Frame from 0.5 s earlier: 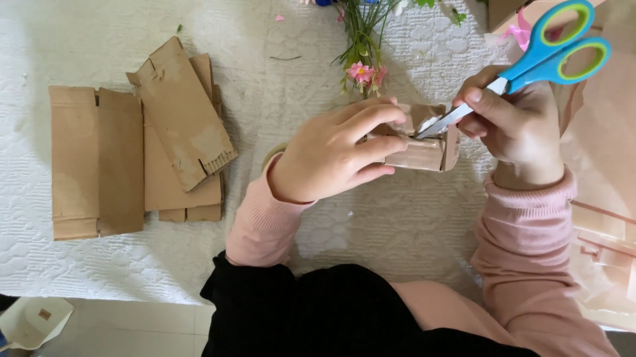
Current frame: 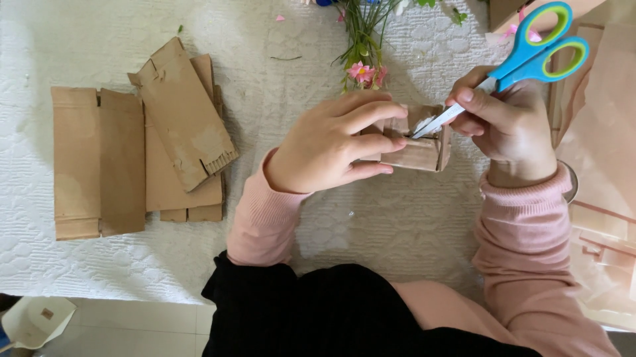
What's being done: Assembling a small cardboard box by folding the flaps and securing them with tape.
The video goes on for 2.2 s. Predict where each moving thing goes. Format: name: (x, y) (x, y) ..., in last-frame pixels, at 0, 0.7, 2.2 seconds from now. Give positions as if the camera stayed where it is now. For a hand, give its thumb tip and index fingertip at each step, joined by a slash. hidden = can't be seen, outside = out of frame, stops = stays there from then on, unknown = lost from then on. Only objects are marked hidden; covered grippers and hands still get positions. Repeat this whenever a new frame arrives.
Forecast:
blue and green scissors: (507, 71) (589, 137) (560, 123)
small cardboard box: (406, 138) (410, 138) (407, 155)
left hand: (393, 169)/(393, 147) (397, 166)/(390, 145) (408, 180)/(386, 160)
right hand: (460, 90)/(455, 103) (570, 127)/(563, 126) (485, 136)/(484, 133)

